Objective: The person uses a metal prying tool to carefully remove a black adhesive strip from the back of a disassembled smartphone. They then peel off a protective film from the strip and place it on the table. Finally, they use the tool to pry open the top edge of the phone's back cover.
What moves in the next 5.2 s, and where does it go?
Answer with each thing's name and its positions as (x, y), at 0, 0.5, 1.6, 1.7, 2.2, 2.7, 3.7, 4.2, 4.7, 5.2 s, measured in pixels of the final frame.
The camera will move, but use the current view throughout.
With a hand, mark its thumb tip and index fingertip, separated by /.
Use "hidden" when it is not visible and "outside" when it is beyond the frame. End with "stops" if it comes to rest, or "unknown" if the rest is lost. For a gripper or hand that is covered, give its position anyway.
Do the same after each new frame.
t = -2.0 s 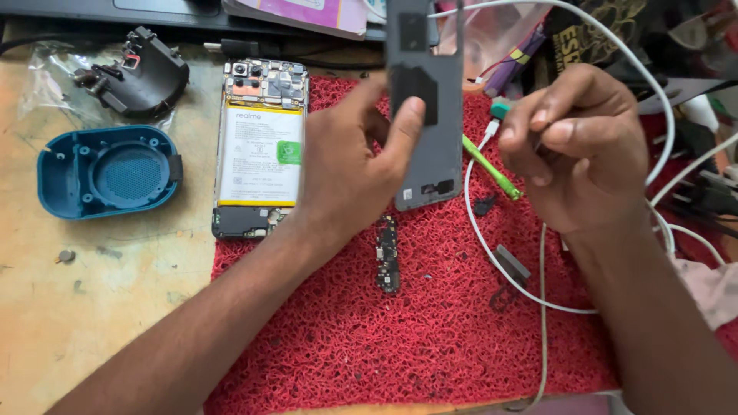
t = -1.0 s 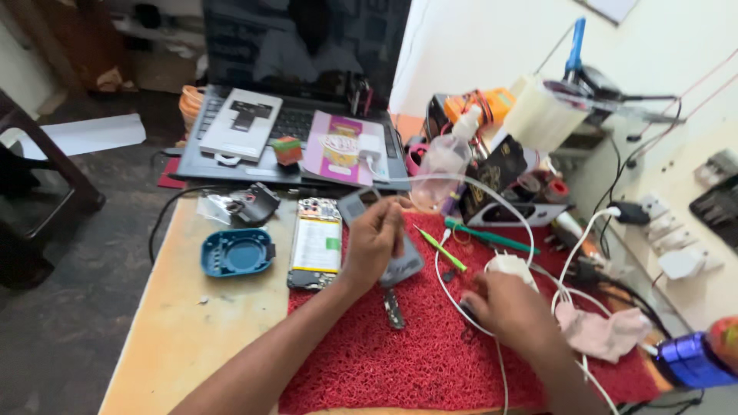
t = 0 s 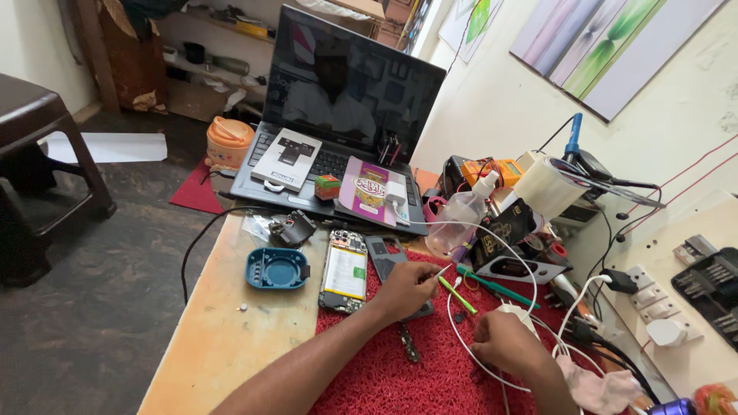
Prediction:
metal tweezers (prying tool): (439, 273) (435, 261) (435, 248) (441, 247) (442, 251) (443, 247) stops
left hand: (436, 279)/(443, 273) (431, 267)/(435, 253) (439, 253)/(436, 242) (442, 253)/(439, 239) (448, 255)/(445, 241) (449, 249)/(451, 246) (445, 248)/(443, 254) (442, 248)/(446, 253) (441, 247)/(446, 255) (440, 248)/(446, 260)
right hand: (475, 350)/(484, 343) (489, 281)/(495, 283) (455, 244)/(460, 234) (456, 242)/(458, 234) (456, 245)/(462, 238) (450, 246)/(454, 239) (458, 238)/(466, 242) (450, 247)/(457, 246) stops

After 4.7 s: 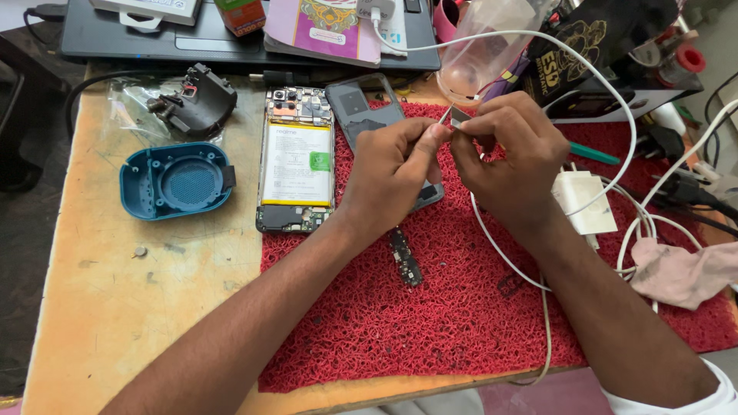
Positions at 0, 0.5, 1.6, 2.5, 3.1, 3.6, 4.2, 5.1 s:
metal tweezers (prying tool): (442, 120) (444, 121) (448, 133) (450, 127) (425, 130) (461, 136) (456, 137) (454, 139)
small razor blade: (459, 116) (460, 117) (468, 121) hidden hidden hidden (444, 144) (444, 144)
left hand: (439, 129)/(449, 140) (438, 131)/(449, 148) (463, 138)/(460, 151) (450, 136)/(462, 138) (424, 104)/(450, 96) (425, 116)/(439, 110) (380, 82)/(401, 85) (381, 92)/(386, 87)
right hand: (456, 123)/(469, 126) (462, 125)/(475, 128) (467, 134)/(489, 134) (473, 135)/(482, 99) (413, 176)/(415, 151) (470, 148)/(458, 129) (434, 163)/(456, 154) (441, 164)/(442, 140)

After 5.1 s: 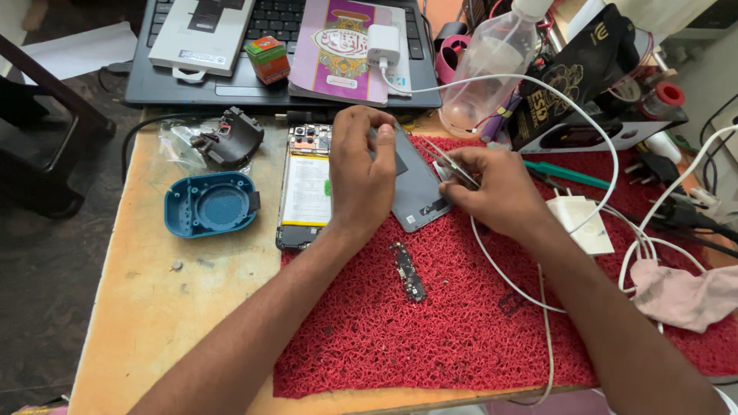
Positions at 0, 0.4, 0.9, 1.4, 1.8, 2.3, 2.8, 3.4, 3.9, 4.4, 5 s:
grey phone back cover: (407, 179) (433, 149) (401, 162) (403, 166) (398, 166) (402, 171) (405, 174) (410, 173) stops
metal tweezers (prying tool): (454, 167) (501, 118) (473, 139) (440, 153) (442, 156) (442, 160) (439, 157) (440, 153) (444, 152) (446, 150) (447, 143)
left hand: (385, 128)/(390, 124) (369, 117)/(365, 108) (350, 98)/(378, 99) (383, 127)/(389, 106) (383, 130)/(389, 102) (402, 150)/(399, 124) (407, 156)/(403, 114) (412, 156)/(416, 122) (415, 159)/(424, 121) stops
right hand: (443, 189)/(444, 168) (488, 158)/(478, 122) (457, 183)/(447, 125) (441, 172)/(437, 140) (445, 174)/(440, 153) (440, 173)/(437, 147) (440, 172)/(435, 146) (438, 169)/(435, 145) (443, 170)/(440, 147) (446, 167)/(439, 144) (445, 160)/(440, 134)

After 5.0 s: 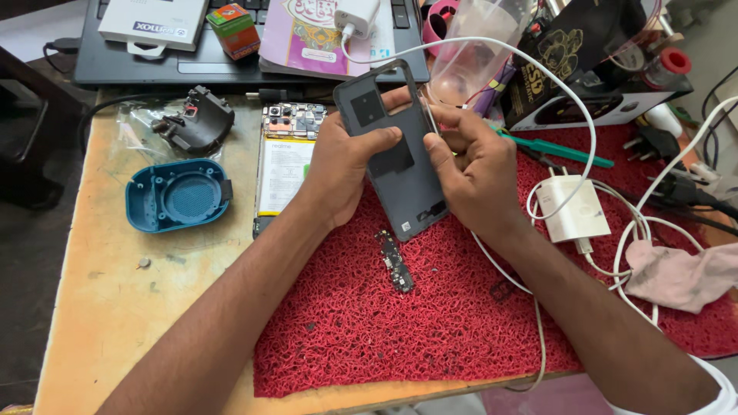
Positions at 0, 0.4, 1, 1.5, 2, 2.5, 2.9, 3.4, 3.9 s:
left hand: (399, 137)/(409, 96) (395, 118)/(396, 84) (394, 119)/(394, 80) (400, 126)/(405, 85) (403, 127)/(409, 86) (404, 129)/(412, 88) (404, 129)/(412, 88) (408, 132)/(417, 90) (404, 126)/(412, 92)
right hand: (430, 139)/(424, 110) (426, 141)/(425, 122) (423, 146)/(426, 130) (424, 146)/(424, 130) (424, 145)/(426, 131) (425, 141)/(428, 132) (426, 140)/(432, 134) (426, 139)/(432, 128) (425, 131)/(434, 128)

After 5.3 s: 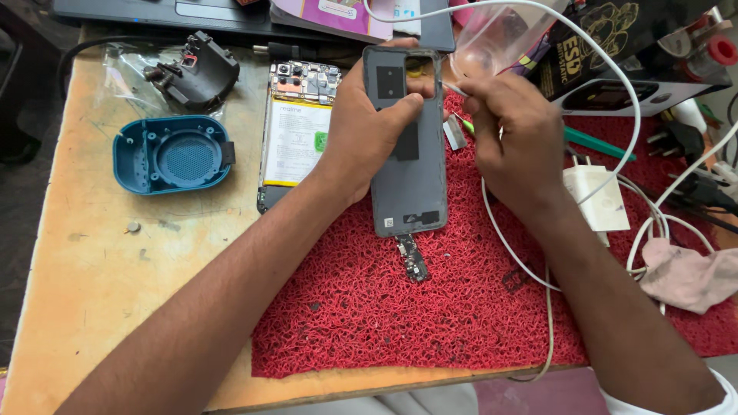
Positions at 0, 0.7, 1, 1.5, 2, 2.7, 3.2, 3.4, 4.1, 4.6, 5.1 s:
grey phone back cover: (407, 141) (408, 150) (408, 150) (406, 151) (407, 152) (407, 152) (408, 155) (409, 156) (408, 158) (408, 159) (415, 158)
metal tweezers (prying tool): (461, 93) (470, 111) (461, 102) (460, 103) (460, 105) (472, 106) (480, 113) (473, 113) (462, 112) (463, 114) (471, 111)
left hand: (420, 100)/(417, 41) (423, 115)/(428, 63) (425, 113)/(428, 64) (424, 115)/(429, 67) (424, 116)/(433, 70) (425, 119)/(435, 70) (429, 123)/(438, 72) (429, 124)/(440, 74) (429, 125)/(438, 75) (429, 126)/(439, 76) (435, 128)/(448, 75)
right hand: (469, 96)/(465, 86) (464, 119)/(470, 102) (469, 106)/(473, 100) (470, 106)/(474, 101) (470, 108)/(470, 97) (473, 107)/(474, 102) (470, 124)/(474, 102) (471, 112)/(472, 103) (467, 111)/(470, 105) (472, 112)/(469, 104) (476, 112)/(481, 104)

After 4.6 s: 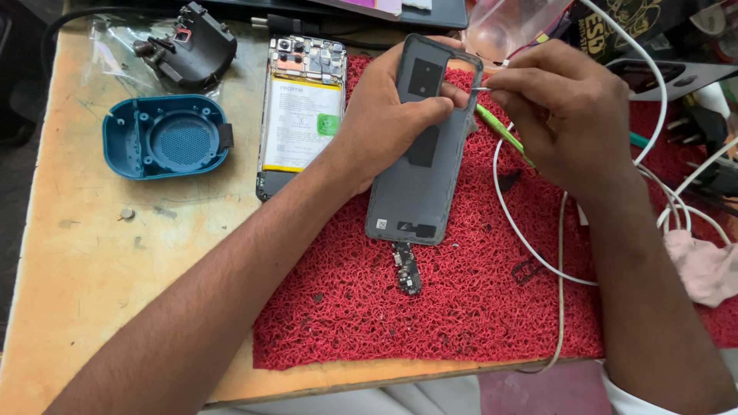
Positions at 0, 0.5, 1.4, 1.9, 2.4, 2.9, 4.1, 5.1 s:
metal tweezers (prying tool): (485, 90) (494, 87) (506, 87) (502, 85) (501, 85) (507, 88) (496, 88) hidden
left hand: (446, 104)/(459, 47) (453, 106)/(470, 46) (454, 103)/(466, 44) (455, 103)/(469, 45) (454, 106)/(469, 46) (454, 106)/(468, 49) (455, 109)/(468, 50) (463, 113)/(470, 65)
right hand: (495, 88)/(493, 79) (500, 88)/(507, 78) (503, 91)/(509, 77) (499, 93)/(508, 78) (508, 88)/(513, 79) (501, 91)/(514, 83) (501, 93)/(508, 79) (538, 110)/(542, 102)

